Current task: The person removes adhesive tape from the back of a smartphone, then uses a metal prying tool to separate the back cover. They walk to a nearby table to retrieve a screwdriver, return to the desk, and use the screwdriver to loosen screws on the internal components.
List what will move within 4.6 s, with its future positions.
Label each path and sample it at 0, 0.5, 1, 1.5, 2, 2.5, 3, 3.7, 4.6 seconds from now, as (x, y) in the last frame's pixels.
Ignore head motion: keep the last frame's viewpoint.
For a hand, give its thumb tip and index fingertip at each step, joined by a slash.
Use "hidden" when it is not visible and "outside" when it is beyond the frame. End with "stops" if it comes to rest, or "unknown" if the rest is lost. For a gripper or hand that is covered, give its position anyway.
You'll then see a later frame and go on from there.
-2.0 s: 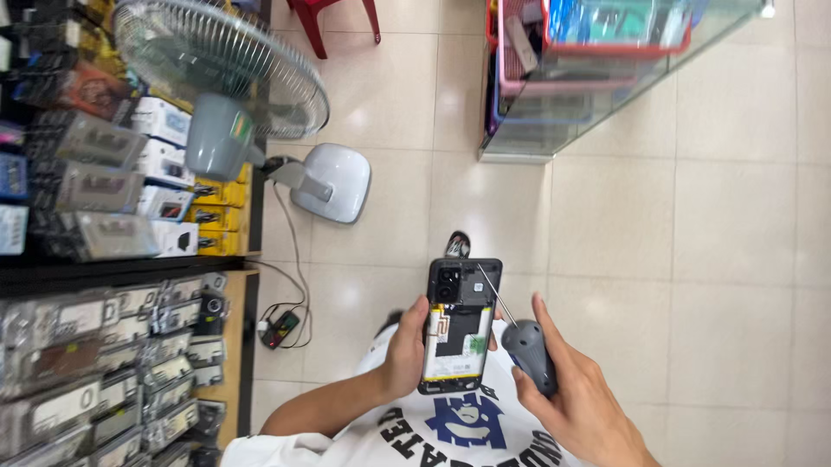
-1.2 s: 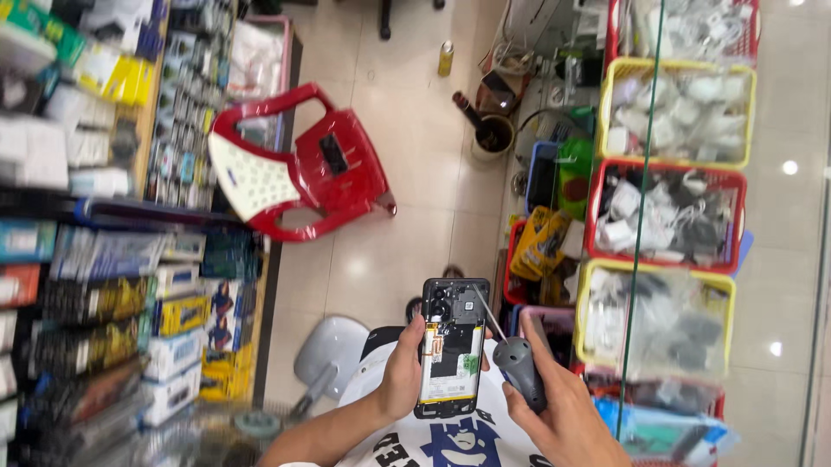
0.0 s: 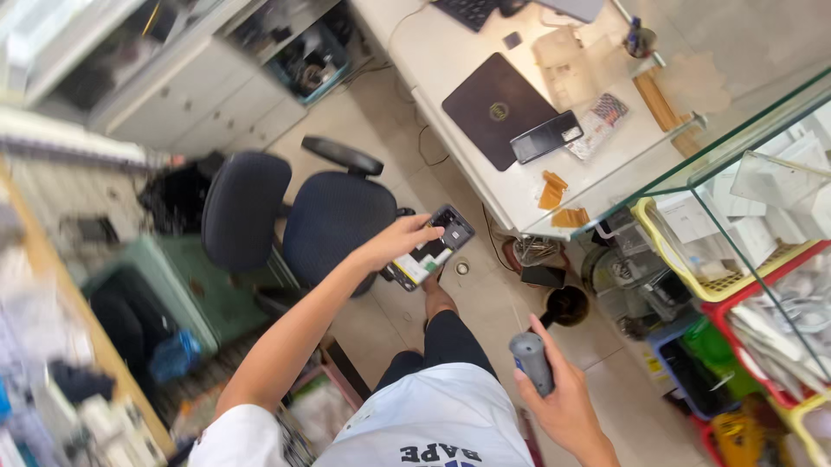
smartphone with exposed battery: (431, 248) (464, 87) (487, 34) stops
gray electric screwdriver: (531, 361) (472, 198) (455, 166) (437, 168) (448, 184) (451, 169) (451, 161) (470, 176) (527, 131)
left hand: (438, 231)/(443, 233) (455, 132)/(470, 110) (443, 98)/(453, 88) (451, 121)/(451, 128) (436, 45)/(441, 56) (455, 117)/(459, 125) (464, 106)/(467, 110) (429, 66)/(435, 69) unknown
right hand: (516, 374)/(534, 317) (459, 206)/(483, 178) (441, 169)/(466, 148) (427, 170)/(453, 155) (440, 186)/(468, 168) (439, 174)/(468, 156) (440, 161)/(471, 147) (461, 177)/(485, 161) (526, 124)/(534, 123)

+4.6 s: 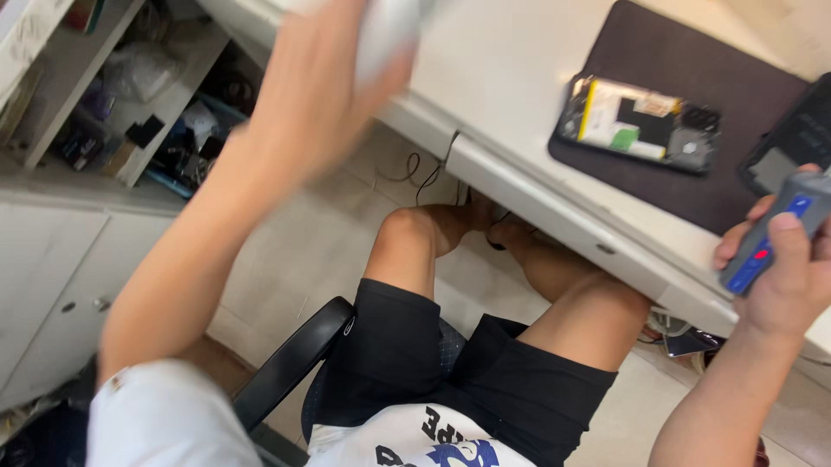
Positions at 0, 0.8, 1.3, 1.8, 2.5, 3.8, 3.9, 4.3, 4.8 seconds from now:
smartphone with exposed battery: (640, 125) (640, 125) (640, 125) (640, 125) (640, 125) (640, 125) (640, 125) (691, 83) (681, 85)
gray electric screwdriver: (779, 231) (780, 261) (749, 381) (722, 388) (799, 246) (777, 334) (792, 269) (715, 215) (692, 232)
right hand: (780, 224)/(782, 199) (772, 245)/(799, 191) (707, 377)/(734, 314) (682, 390)/(703, 332) (746, 263)/outside (746, 345)/(798, 294) (763, 279)/(819, 225) (700, 225)/(723, 175) (690, 246)/(708, 192)

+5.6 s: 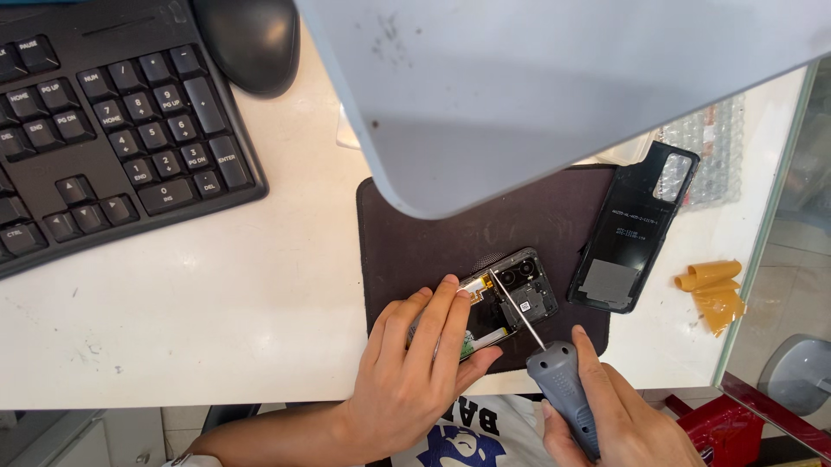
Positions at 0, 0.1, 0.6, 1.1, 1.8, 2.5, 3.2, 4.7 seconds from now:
smartphone with exposed battery: (480, 309) (481, 308) (482, 305) (481, 305) (483, 302) (481, 303) (486, 304) (507, 286)
right hand: (562, 412)/(582, 333) (560, 410)/(581, 334) (557, 414)/(574, 332) (557, 416)/(573, 335) (569, 418)/(577, 332) (559, 423)/(573, 336) (570, 408)/(588, 332) (549, 396)/(576, 322)

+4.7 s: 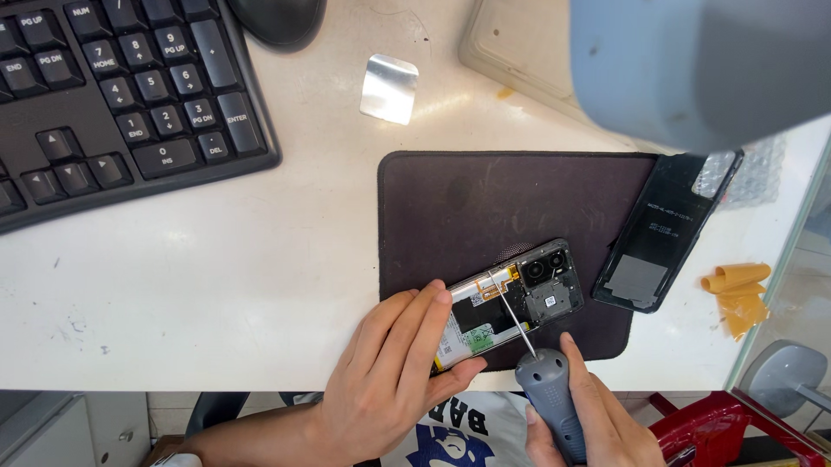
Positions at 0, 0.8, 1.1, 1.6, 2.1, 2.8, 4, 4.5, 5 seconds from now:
gray electric screwdriver: (551, 398) (552, 403) (547, 406) (553, 407) (544, 409) (533, 412) (535, 407) (524, 411) (526, 411)
left hand: (478, 371)/(439, 296) (478, 362)/(433, 290) (482, 360)/(434, 289) (480, 357)/(433, 286) (483, 358)/(437, 286) (487, 363)/(424, 293) (479, 358)/(415, 294) stops
right hand: (536, 405)/(567, 332) (543, 422)/(569, 335) (539, 427)/(565, 339) (551, 430)/(569, 340) (542, 430)/(557, 343) (531, 435)/(548, 345) (536, 437)/(544, 347) (525, 435)/(537, 351) (529, 436)/(537, 347)

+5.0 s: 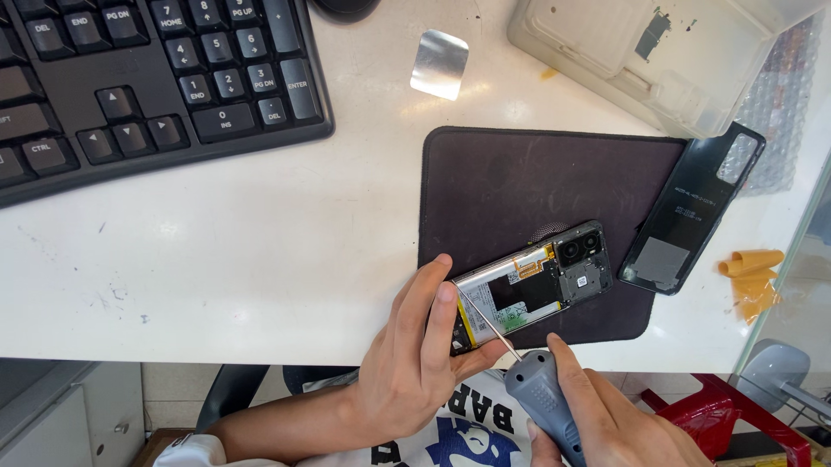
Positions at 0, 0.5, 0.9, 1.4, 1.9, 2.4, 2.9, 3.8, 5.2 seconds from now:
smartphone with exposed battery: (525, 287) (525, 284) (524, 282) (521, 282) (526, 284) (532, 287) (529, 284) (528, 285) (509, 280)
gray electric screwdriver: (544, 401) (552, 396) (545, 393) (566, 371) (597, 356) (586, 364) (580, 360) (609, 351) (583, 348)
left hand: (506, 352)/(447, 285) (507, 351)/(449, 281) (505, 346)/(446, 283) (500, 348)/(447, 275) (504, 351)/(451, 276) (510, 354)/(460, 274) (513, 358)/(466, 257) (436, 232)/(416, 234) (462, 349)/(425, 293)
right hand: (547, 426)/(552, 337) (556, 424)/(558, 332) (554, 424)/(557, 332) (575, 403)/(571, 315) (601, 394)/(596, 299) (585, 395)/(579, 306) (579, 394)/(574, 305) (586, 376)/(589, 299) (585, 371)/(574, 288)

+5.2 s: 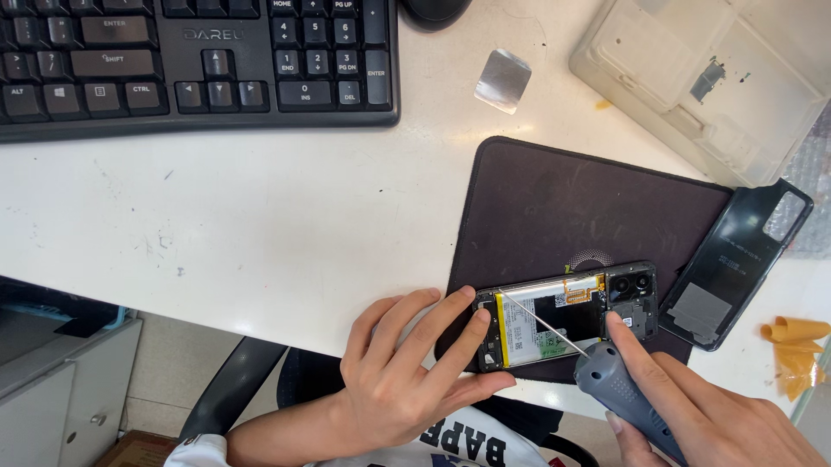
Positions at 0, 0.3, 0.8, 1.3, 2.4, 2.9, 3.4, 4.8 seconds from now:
smartphone with exposed battery: (564, 318) (562, 317) (565, 315) (573, 317) (582, 317) (584, 318) (583, 319) (575, 311)
gray electric screwdriver: (625, 396) (622, 393) (613, 392) (605, 398) (601, 407) (601, 402) (596, 398) (592, 416)
left hand: (513, 385)/(478, 322) (511, 382)/(479, 322) (513, 383)/(461, 308) (519, 379)/(428, 289) (523, 376)/(448, 278) (526, 377)/(452, 278) (523, 376)/(453, 280) (518, 363)/(449, 269)
right hand: (626, 420)/(616, 331) (625, 419)/(611, 329) (622, 419)/(604, 328) (611, 423)/(598, 334) (603, 430)/(593, 342) (603, 427)/(593, 338) (594, 421)/(586, 335) (592, 435)/(581, 354)

